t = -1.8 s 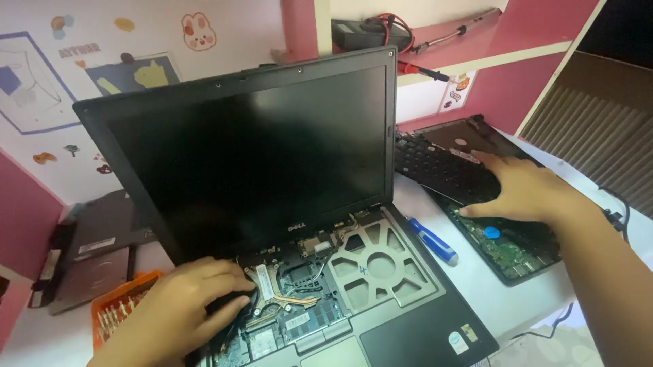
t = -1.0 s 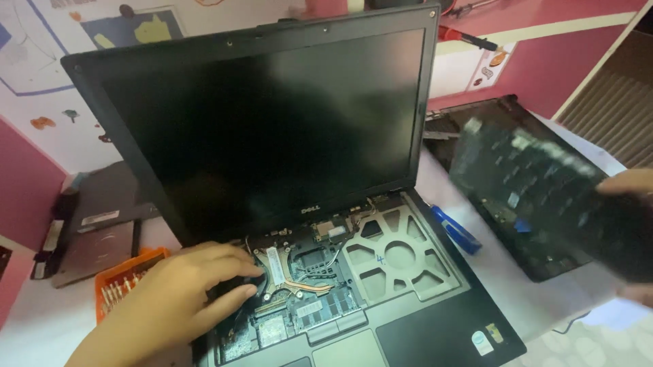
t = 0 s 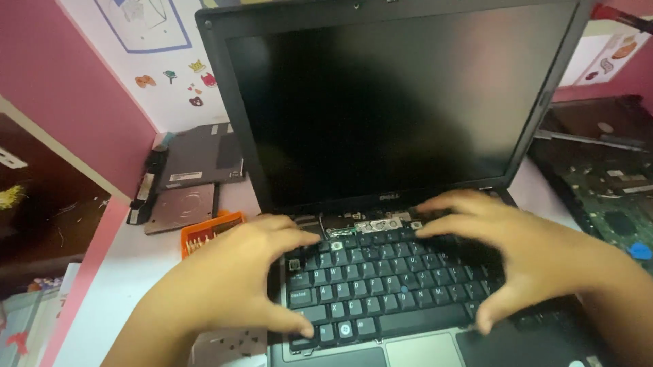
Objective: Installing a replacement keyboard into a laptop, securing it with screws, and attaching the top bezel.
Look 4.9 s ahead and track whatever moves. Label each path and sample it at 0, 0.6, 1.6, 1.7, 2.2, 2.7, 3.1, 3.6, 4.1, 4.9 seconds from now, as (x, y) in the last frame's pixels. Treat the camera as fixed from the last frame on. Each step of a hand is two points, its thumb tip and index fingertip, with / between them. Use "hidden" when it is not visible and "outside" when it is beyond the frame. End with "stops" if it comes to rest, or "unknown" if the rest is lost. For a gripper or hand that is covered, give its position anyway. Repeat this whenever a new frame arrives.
black laptop keyboard: (402, 279) (410, 272) (406, 262) (406, 270) (407, 273) (406, 272) (404, 276) stops
left hand: (309, 334)/(319, 237) (330, 336)/(325, 221) (303, 252)/(309, 231) (306, 262)/(311, 243) (304, 264)/(313, 246) (309, 274)/(313, 250) (303, 260)/(311, 253) (300, 259)/(312, 251) (304, 262)/(308, 258) (310, 282)/(307, 258)
right hand: (474, 333)/(417, 234) (500, 290)/(479, 204) (496, 231)/(481, 194) (490, 240)/(478, 204) (493, 243)/(480, 212) (489, 239)/(474, 210) (492, 242)/(478, 211) (493, 240)/(478, 210) (492, 241)/(476, 210) (490, 248)/(477, 211)

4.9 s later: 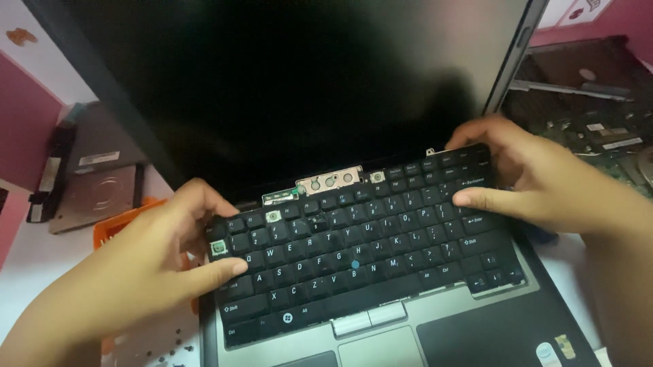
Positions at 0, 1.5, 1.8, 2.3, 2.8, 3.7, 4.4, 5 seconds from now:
blue and gray screwdriver: (539, 231) (539, 231) (539, 231) (539, 231) (539, 231) (539, 231) (539, 231) (562, 195)
left hand: (239, 265)/(233, 231) outside/(289, 273) (271, 350)/(291, 265) (310, 284)/(296, 240) (306, 284)/(291, 274) (323, 284)/(336, 223) (324, 303)/(329, 222) (328, 333)/(319, 233)
right hand: (461, 202)/(449, 153) (441, 235)/(431, 183) (446, 246)/(385, 224) (429, 266)/(386, 224) (422, 274)/(389, 229) (423, 284)/(395, 221) (495, 172)/(512, 170) (550, 206)/(548, 198)

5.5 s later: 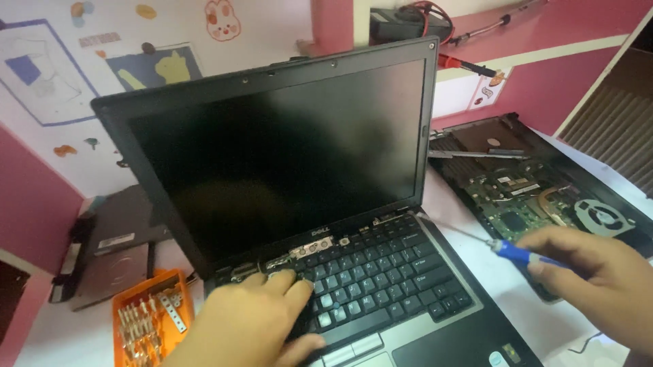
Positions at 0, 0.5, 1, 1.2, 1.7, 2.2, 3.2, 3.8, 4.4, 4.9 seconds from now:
blue and gray screwdriver: (515, 254) (361, 313) (229, 354) (251, 340) (236, 349) (237, 353) (285, 250) (268, 261) (263, 274) (264, 281)
tiny dark screw: hidden hidden hidden hidden outside outside (210, 314) (205, 313) (195, 316) (200, 319)
left hand: (326, 341)/(307, 296) (198, 328)/(212, 318) (215, 329)/(238, 319) (212, 328)/(236, 318) (213, 327)/(236, 316) (215, 325)/(236, 316) (198, 328)/(215, 300) (207, 319)/(210, 311) (200, 319)/(201, 309) (205, 319)/(202, 309)
right hand: (533, 264)/(512, 259) (383, 327)/(374, 294) (247, 350)/(250, 319) (267, 334)/(268, 309) (256, 355)/(252, 326) (258, 358)/(251, 330) (306, 226)/(308, 225) (292, 247)/(303, 234) (304, 265)/(310, 245) (307, 270)/(312, 250)

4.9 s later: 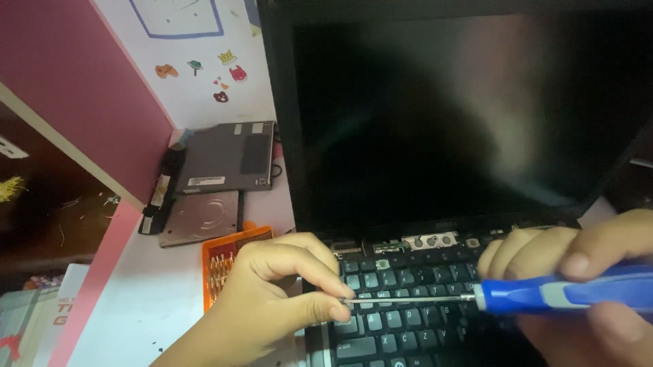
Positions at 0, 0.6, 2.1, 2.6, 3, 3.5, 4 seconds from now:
blue and gray screwdriver: (508, 297) (502, 293) hidden hidden hidden (362, 183) (384, 175)
tiny dark screw: (344, 301) (349, 279) hidden hidden hidden (338, 234) hidden
left hand: (354, 304)/(348, 290) (360, 297)/(361, 269) (377, 292)/(343, 265) (374, 265)/(361, 276) (384, 281)/(365, 273) (378, 282)/(377, 311) (395, 291)/(370, 325)
right hand: (602, 302)/(573, 263) (572, 314)/(561, 261) unknown

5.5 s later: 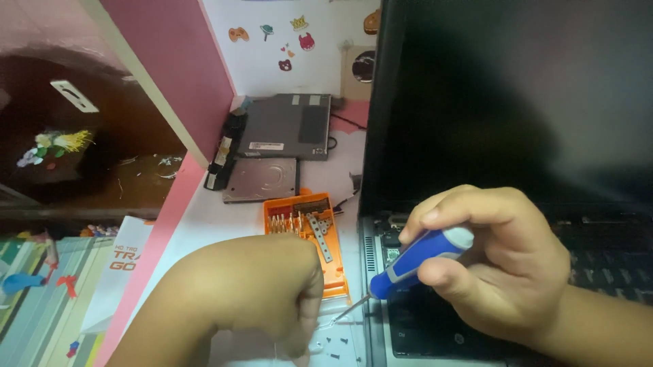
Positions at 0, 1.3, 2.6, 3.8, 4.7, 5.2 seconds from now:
blue and gray screwdriver: (403, 273) (508, 185) (547, 201) (542, 241) (521, 156) (532, 168)
tiny dark screw: hidden (445, 272) (423, 268) (427, 267) (407, 229) (427, 257)
left hand: (277, 348)/(294, 348) (430, 297)/(445, 271) (422, 282)/(413, 286) (413, 284)/(410, 288) (425, 307)/(405, 274) (428, 278)/(426, 255)
right hand: (426, 275)/(434, 218) (575, 85)/(563, 99) (612, 140)/(632, 115) (633, 270)/(544, 192) (582, 120)/(584, 71) (649, 76)/(585, 71)

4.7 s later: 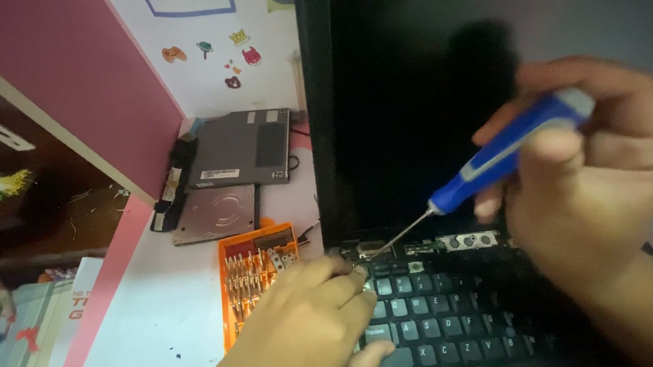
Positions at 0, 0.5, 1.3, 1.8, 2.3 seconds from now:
blue and gray screwdriver: (474, 177) (487, 191) (507, 194) (462, 181) (418, 184)
tiny dark screw: (362, 264) (381, 304) (407, 309) (381, 259) (345, 239)
left hand: (394, 342)/(373, 302) (386, 326)/(383, 295) (408, 328)/(384, 274) (416, 310)/(404, 300) (423, 302)/(396, 290)
right hand: (534, 138)/(534, 74) (604, 88)/(536, 73) (612, 106)/(561, 69) (499, 155)/(540, 82) (437, 195)/(464, 120)

